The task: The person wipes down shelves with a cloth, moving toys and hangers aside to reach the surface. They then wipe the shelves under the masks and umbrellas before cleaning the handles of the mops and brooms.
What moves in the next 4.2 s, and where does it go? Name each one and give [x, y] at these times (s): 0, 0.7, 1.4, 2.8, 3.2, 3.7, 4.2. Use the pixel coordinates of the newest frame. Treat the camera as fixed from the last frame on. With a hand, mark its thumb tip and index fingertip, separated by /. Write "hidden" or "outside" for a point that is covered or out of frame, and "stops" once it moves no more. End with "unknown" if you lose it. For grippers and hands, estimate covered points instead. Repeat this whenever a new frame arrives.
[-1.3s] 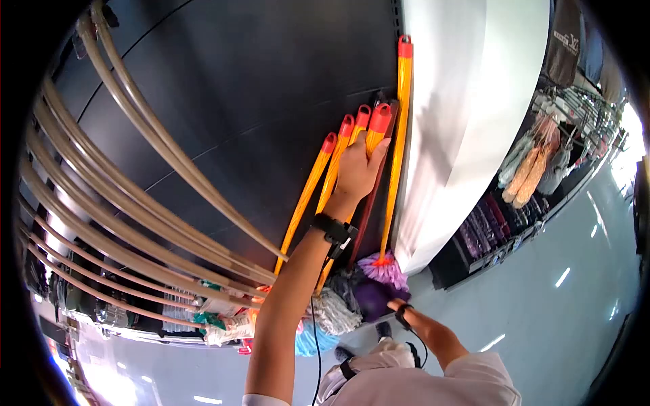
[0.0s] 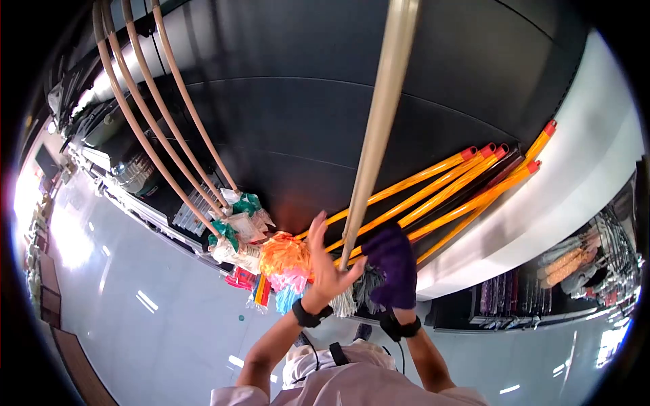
purple cloth: [392, 266] [407, 237] [392, 233] [384, 194] [443, 52] [413, 130] [378, 240]
bunch of beige poles: [378, 132] [410, 155] [389, 156] [412, 60] [410, 74] [406, 67] [395, 89]
left hand: [367, 258]/[331, 224] [370, 274]/[365, 258] [383, 274]/[381, 257] [367, 233]/[361, 200] [374, 234]/[371, 207] [373, 226]/[370, 201] [367, 230]/[365, 202]
right hand: [384, 264]/[388, 250] [368, 250]/[372, 230] [383, 235]/[386, 211] [383, 180]/[389, 159] [446, 55]/[453, 35] [404, 130]/[403, 106] [352, 235]/[360, 222]

